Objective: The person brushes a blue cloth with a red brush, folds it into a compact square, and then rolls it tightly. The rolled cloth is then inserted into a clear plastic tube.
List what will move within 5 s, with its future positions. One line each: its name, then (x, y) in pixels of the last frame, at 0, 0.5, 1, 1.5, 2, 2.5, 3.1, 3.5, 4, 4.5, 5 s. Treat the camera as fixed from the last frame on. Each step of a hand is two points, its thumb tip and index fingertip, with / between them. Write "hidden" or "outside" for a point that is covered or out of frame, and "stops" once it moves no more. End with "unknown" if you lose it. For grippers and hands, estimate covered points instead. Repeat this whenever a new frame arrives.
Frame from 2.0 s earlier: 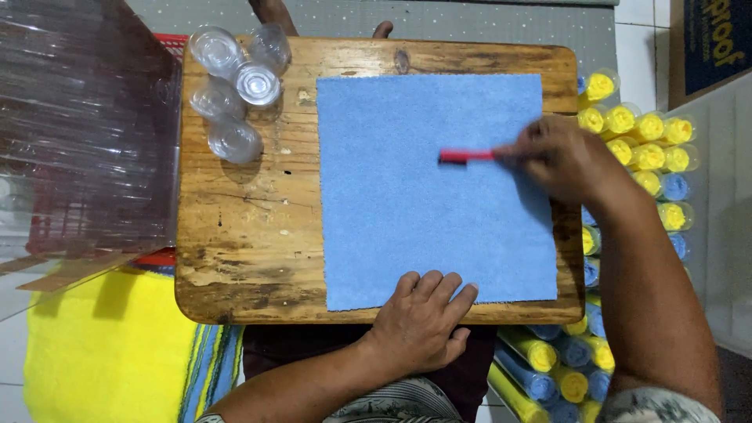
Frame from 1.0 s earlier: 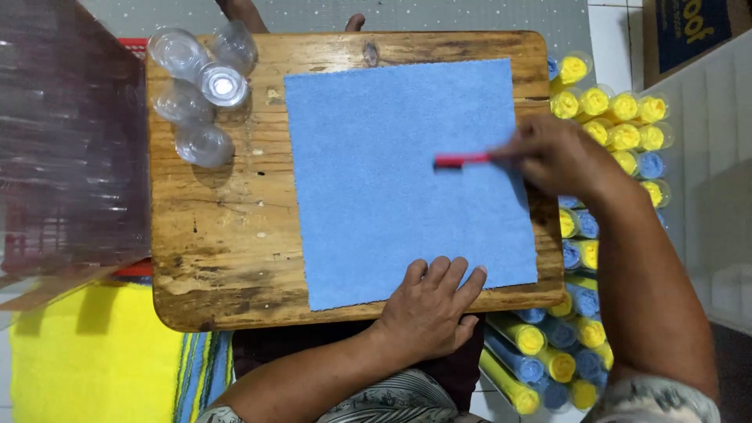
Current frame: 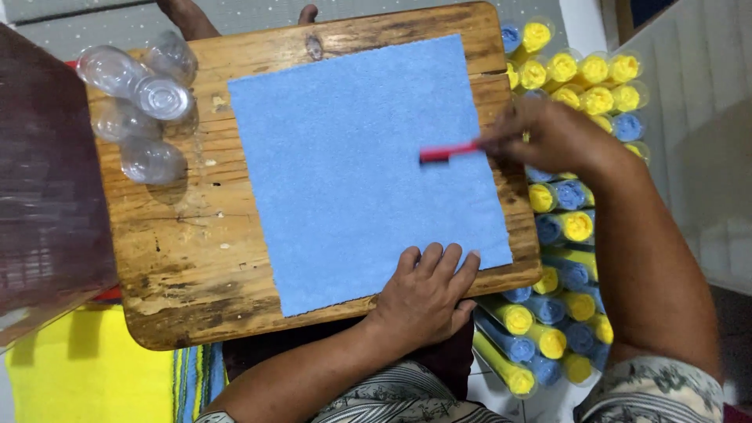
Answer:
blue microfiber cloth: (370, 174) (370, 174) (370, 174) (370, 174) (370, 174) (370, 174) (370, 174) (365, 182) (427, 204) (400, 227) (390, 173)
red brush with black bristles: (474, 148) (489, 65) (505, 142) (487, 16) (226, 279) (161, 291) (181, 301) stops
left hand: (471, 302)/(471, 251) (481, 299)/(478, 244) (488, 302)/(486, 248) (489, 312)/(481, 262) (301, 314)/(275, 278) (227, 294)/(220, 267) (297, 308)/(282, 298) (292, 308)/(284, 304) (118, 313)/(101, 311) (146, 132)/(136, 136) (252, 60)/(248, 54)
right hand: (493, 153)/(484, 150) (507, 74)/(504, 76) (508, 89)/(505, 88) (504, 35)/(503, 16) (306, 267)/(283, 255) (232, 302)/(231, 293) (470, 272)/(470, 254) (473, 256)/(472, 250) (673, 169)/(678, 145) (605, 61)/(592, 44) (473, 31)/(472, 24)

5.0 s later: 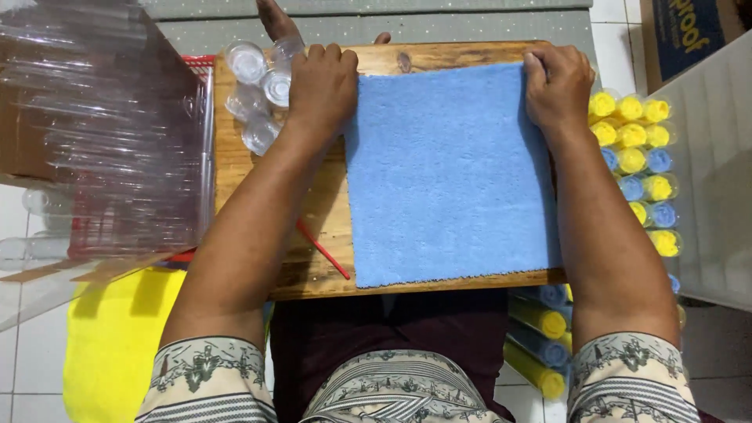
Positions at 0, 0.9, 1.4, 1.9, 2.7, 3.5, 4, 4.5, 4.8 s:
red brush with black bristles: (315, 243) (314, 248) (319, 286) (385, 318) (395, 335) (507, 297) (427, 302) (552, 282) (558, 279)
left hand: (350, 68)/(347, 64) (316, 250)/(319, 239) (326, 273)/(325, 272) (404, 308)/(398, 307) (365, 288)/(365, 276) (368, 276)/(357, 279) (378, 275)/(374, 269) (380, 277)/(375, 270) (378, 280)/(376, 264)
right hand: (533, 57)/(531, 52) (524, 217)/(535, 189) (428, 309)/(425, 298) (411, 327)/(413, 315) (403, 333)/(392, 303) (511, 307)/(502, 272) (440, 307)/(425, 284) (544, 298)/(540, 264) (533, 295)/(536, 269)

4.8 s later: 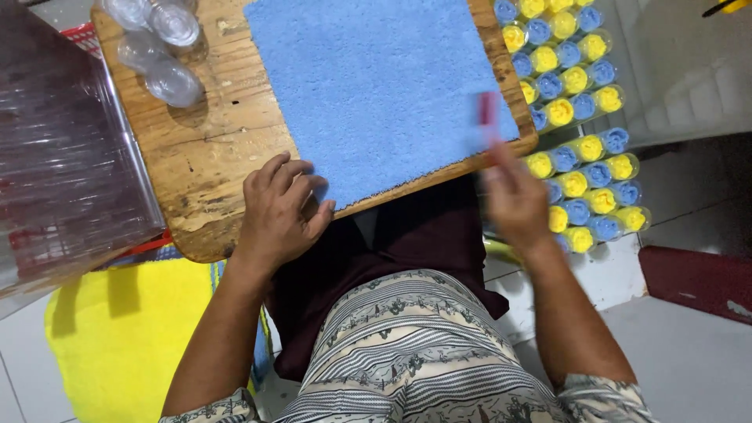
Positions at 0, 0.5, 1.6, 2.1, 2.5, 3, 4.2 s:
red brush with black bristles: (493, 139) (396, 174) (422, 152) (379, 150) (397, 158) (412, 130) (327, 157)
left hand: (330, 201)/(323, 185) (331, 202)/(318, 184) (326, 201)/(311, 185) (320, 193)/(311, 179) (319, 194)/(308, 175) (318, 195)/(305, 168) (312, 178)/(302, 159)
right hand: (485, 176)/(482, 148) (412, 191)/(390, 167) (439, 182)/(421, 157) (400, 179)/(382, 151) (416, 180)/(388, 151) (426, 167)/(417, 142) (351, 175)/(333, 161)

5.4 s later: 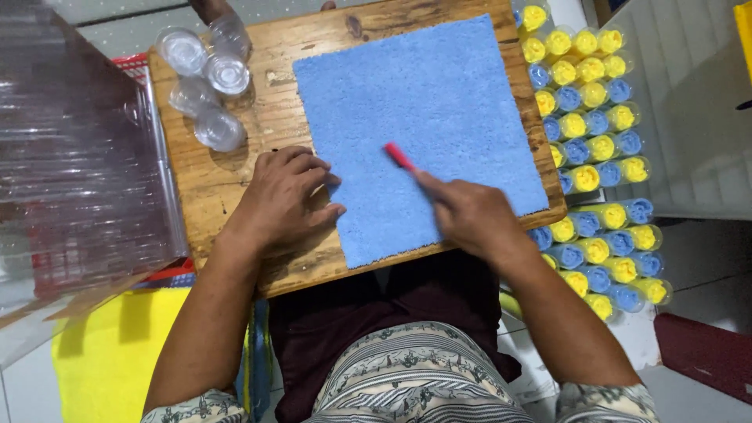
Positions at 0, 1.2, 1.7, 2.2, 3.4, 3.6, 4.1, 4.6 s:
red brush with black bristles: (417, 174) (523, 150) (357, 169) (521, 127) (547, 101) (406, 123) (457, 117) (466, 98)
left hand: (340, 212)/(336, 187) (335, 199)/(328, 180) (341, 187)/(333, 165) (341, 176)/(333, 163) (348, 181)/(334, 157) (345, 176)/(333, 147) stops
right hand: (438, 200)/(417, 177) (529, 179)/(518, 149) (378, 187)/(360, 173) (530, 154)/(523, 128) (544, 138)/(539, 102) (424, 155)/(408, 130) (473, 147)/(455, 122) (475, 129)/(464, 109)

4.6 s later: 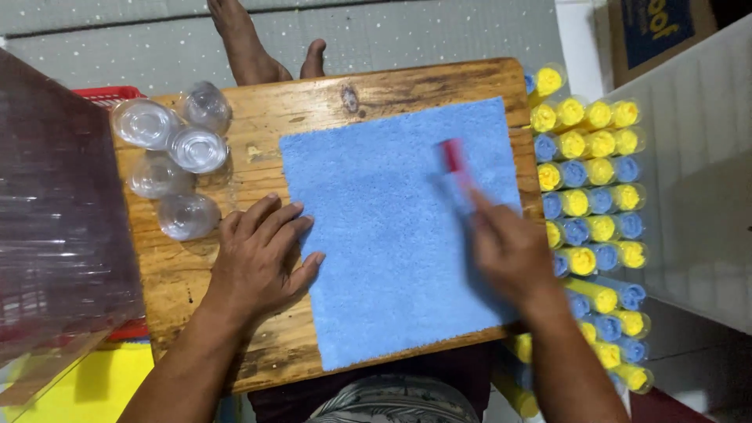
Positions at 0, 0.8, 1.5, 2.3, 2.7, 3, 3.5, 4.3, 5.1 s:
red brush with black bristles: (466, 186) (443, 192) (441, 185) (536, 194) (376, 213) (363, 209) (524, 177) (473, 176) (334, 184)
left hand: (321, 251)/(312, 221) (319, 253)/(309, 213) (318, 254)/(309, 206) (336, 264)/(327, 216) (337, 261)/(329, 216) (329, 258)/(318, 208) (338, 243)/(323, 191) (344, 220)/(323, 204) (343, 226)/(325, 184)
right hand: (473, 221)/(463, 198) (454, 221)/(445, 190) (449, 220)/(441, 185) (548, 225)/(536, 190) (403, 246)/(380, 217) (390, 242)/(366, 215) (525, 206)/(528, 175) (486, 213)/(468, 179) (360, 216)/(341, 188)

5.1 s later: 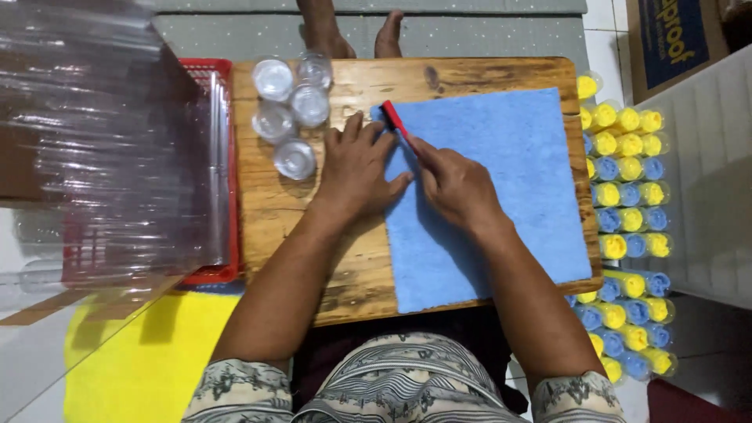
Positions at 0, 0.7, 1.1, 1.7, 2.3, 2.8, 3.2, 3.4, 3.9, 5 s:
red brush with black bristles: (408, 137) (508, 131) (560, 106) (490, 128) (462, 129) (477, 138) (580, 125) (551, 115) (372, 239) (350, 221)
left hand: (408, 177)/(396, 141) (406, 182)/(395, 146) (411, 169)/(394, 136) (409, 164)/(387, 130) (419, 167)/(397, 126) (412, 173)/(387, 132) (418, 169)/(393, 127) (421, 160)/(406, 126) (406, 168)/(400, 151) (432, 292)/(424, 282)
right hand: (426, 165)/(413, 141) (517, 162)/(507, 135) (571, 136)/(558, 107) (511, 152)/(489, 129) (485, 157)/(471, 130) (494, 161)/(479, 137) (587, 143)/(582, 121) (555, 148)/(552, 118) (359, 277)/(365, 242) (565, 277)/(563, 266)

